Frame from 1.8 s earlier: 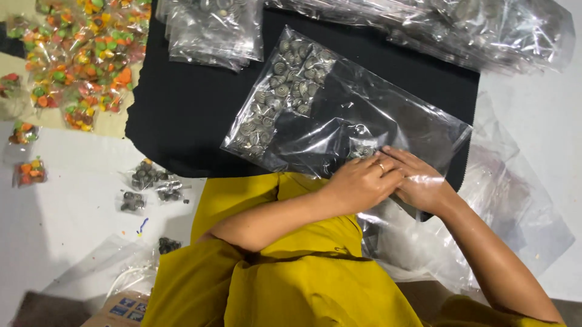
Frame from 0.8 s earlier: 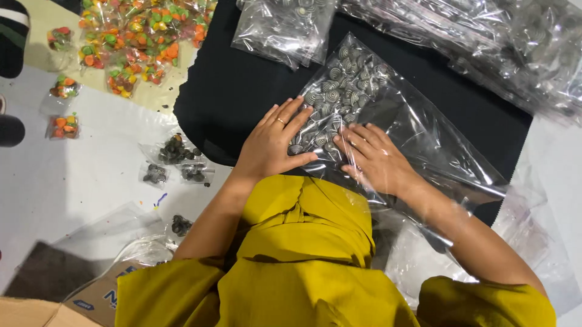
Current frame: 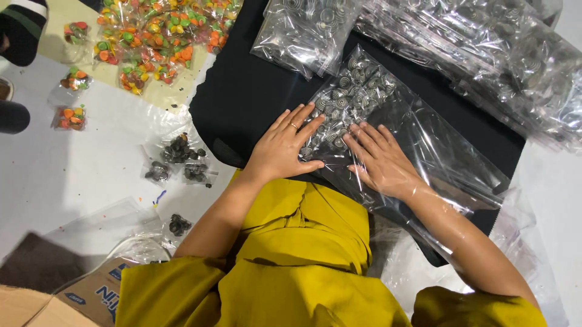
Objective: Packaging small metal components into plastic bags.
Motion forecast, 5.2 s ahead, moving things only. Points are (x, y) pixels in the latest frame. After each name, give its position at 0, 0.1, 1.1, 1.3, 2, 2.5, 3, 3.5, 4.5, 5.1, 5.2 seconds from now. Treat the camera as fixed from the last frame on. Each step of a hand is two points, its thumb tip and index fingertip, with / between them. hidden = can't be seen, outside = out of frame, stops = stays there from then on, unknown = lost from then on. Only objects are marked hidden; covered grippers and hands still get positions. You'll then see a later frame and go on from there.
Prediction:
small packet of striped metal buttons: (177, 149) (177, 149) (161, 150) (161, 150) (297, 208) (313, 192) (324, 191) (313, 197) (338, 203) (518, 253) (521, 258)
left hand: (323, 166)/(323, 117) (323, 167)/(324, 118) (159, 149)/(145, 154) (157, 147)/(154, 148) (272, 190)/(275, 193) (310, 188)/(311, 182) (314, 195)/(318, 181) (307, 177)/(317, 173) (338, 215)/(350, 181) (407, 209)/(412, 207) (399, 201)/(410, 206)
right hand: (348, 170)/(345, 137) (360, 175)/(357, 144) unknown

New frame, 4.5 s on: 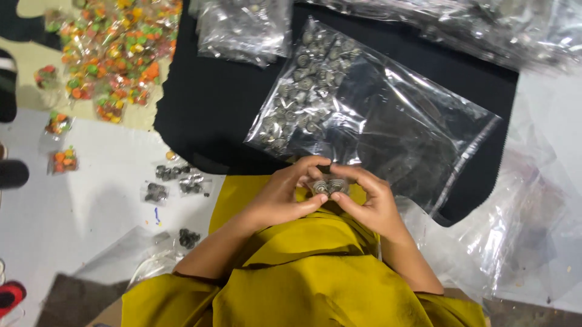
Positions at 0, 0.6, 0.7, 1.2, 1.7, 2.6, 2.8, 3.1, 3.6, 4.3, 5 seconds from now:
large clear bag filled with button packets: (368, 118) (368, 112) (366, 112) (375, 116) (355, 134) (350, 139) (356, 135) (364, 138) (365, 139) (353, 146) (299, 167)
small packet of striped metal buttons: (327, 186) (534, 196) (539, 199) (419, 167) (331, 134) (314, 139) hidden hidden hidden hidden hidden
left hand: (324, 200)/(330, 162) (403, 175)/(406, 172) (394, 169)/(406, 171) (420, 189)/(424, 184) (402, 182)/(420, 195) (385, 200)/(388, 175) (329, 194)/(323, 140) (299, 179)/(322, 145) (318, 170)/(333, 156) (275, 162)/(296, 149) (241, 196)/(238, 190)
right hand: (334, 194)/(336, 168) (542, 203)/(575, 199) (547, 203)/outside (439, 181)/(431, 160) (344, 142)/(339, 121) (329, 171)/(314, 136) (393, 171)/(387, 143) (490, 195)/(484, 179) (455, 149)/(480, 124) (531, 184)/(531, 157) (351, 177)/(346, 170)

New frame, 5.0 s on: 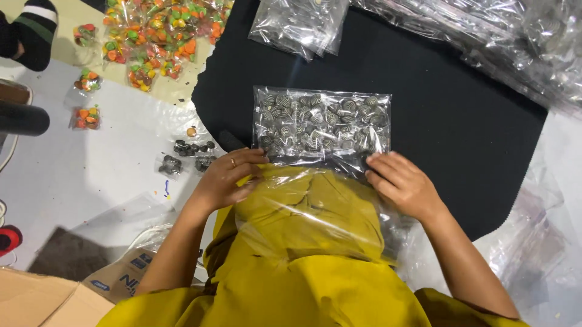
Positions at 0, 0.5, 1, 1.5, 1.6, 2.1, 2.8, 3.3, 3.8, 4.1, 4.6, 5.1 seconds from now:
large clear bag filled with button packets: (320, 163) (321, 165) (325, 120) (337, 120) (354, 110) (336, 145) (344, 128) (353, 130) (350, 133) (346, 141) (326, 159) outside
left hand: (263, 181)/(260, 174) (268, 201)/(269, 179) (267, 94)/(269, 84) (276, 100)/(276, 93) (283, 89)/(285, 84) (278, 166)/(285, 161) (317, 181)/(326, 174) (328, 149)/(328, 107) (315, 118)/(318, 96) (311, 130)/(311, 100) (241, 159)/(262, 130) (211, 171)/(234, 140)
right hand: (369, 182)/(366, 174) (379, 211)/(377, 196) (377, 99)/(382, 91) (399, 109)/(407, 94) (422, 105)/(434, 97) (380, 190)/(385, 185) (399, 144)/(407, 150) (359, 158)/(384, 128) (343, 155)/(353, 119) (323, 183)/(329, 142) (371, 157)/(344, 133) outside

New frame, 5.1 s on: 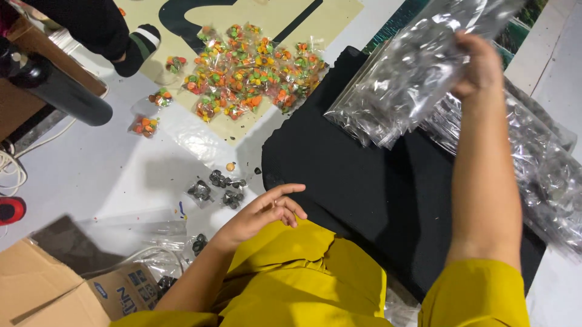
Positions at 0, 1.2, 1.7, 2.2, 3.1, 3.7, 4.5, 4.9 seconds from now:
empty large clear plastic bag: hidden hidden outside outside (470, 260) (390, 217) (384, 259) (425, 235)
left hand: (284, 209)/(303, 189) (363, 201)/(373, 191) (366, 201)/(375, 192) (364, 204)/(372, 195) (356, 233)/(382, 205) (335, 220)/(353, 216) (317, 229)/(334, 244) (299, 209)/(337, 223)
right hand: (454, 36)/(457, 40) (459, 185)/(492, 162) outside outside (438, 323)/(424, 317) (409, 257)/(429, 238) (435, 270)/(430, 262) (492, 274)/(490, 270)

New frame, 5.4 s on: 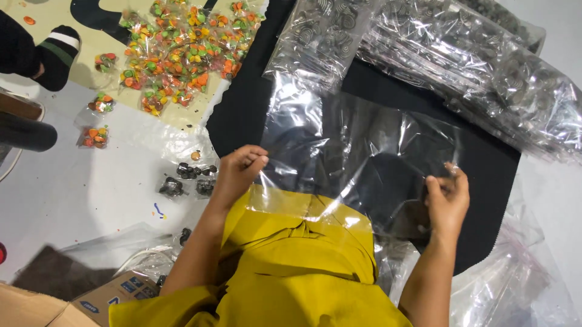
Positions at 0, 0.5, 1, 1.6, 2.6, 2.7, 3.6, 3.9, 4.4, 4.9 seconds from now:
empty large clear plastic bag: (355, 163) (347, 162) (346, 157) (346, 155) (391, 155) (376, 151) (445, 167) (418, 185) (401, 170) (383, 174)
left hand: (266, 161)/(267, 153) (259, 146)/(244, 109) (401, 181)/(412, 161) (382, 169)/(385, 148) (278, 132)/(289, 122) (290, 127)/(294, 113) (327, 161)/(335, 156) (306, 190)/(315, 176) (296, 185)/(296, 172) (326, 232)/(332, 200)
right hand: (430, 178)/(447, 163) (409, 172)/(416, 159) (421, 175)/(427, 159) (417, 175)/(421, 163) (466, 159)/(471, 152) unknown

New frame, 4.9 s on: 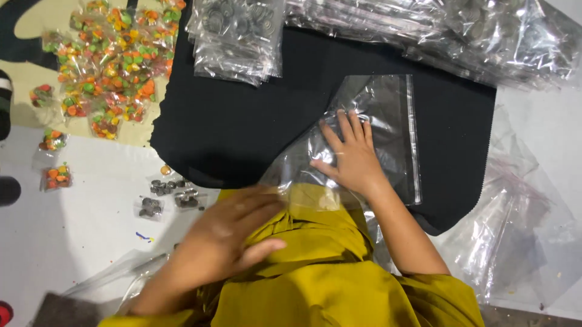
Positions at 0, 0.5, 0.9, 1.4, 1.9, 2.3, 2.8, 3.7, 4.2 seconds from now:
empty large clear plastic bag: (350, 150) (340, 146) (347, 144) (359, 141) (331, 131) (341, 139) (320, 118) stops
small packet of dark metal buttons: (150, 208) (150, 208) (150, 208) (150, 208) (150, 208) (150, 208) (150, 208) (147, 207) (93, 184)
left hand: (285, 240)/(285, 204) (334, 223)/(338, 211) (305, 205)/(294, 143) (335, 198)/(313, 139) (255, 141)/(246, 108) (290, 179)/(290, 173) (271, 155)/(250, 122) (137, 217)/(130, 213) (64, 199)/(89, 180)
right hand: (311, 163)/(320, 122) (302, 165)/(312, 110) (297, 164)/(310, 121) (309, 140)/(299, 101) (295, 155)/(301, 106) (312, 149)/(301, 110) (306, 150)/(306, 111) (312, 130)/(316, 100) (309, 129)/(314, 99)

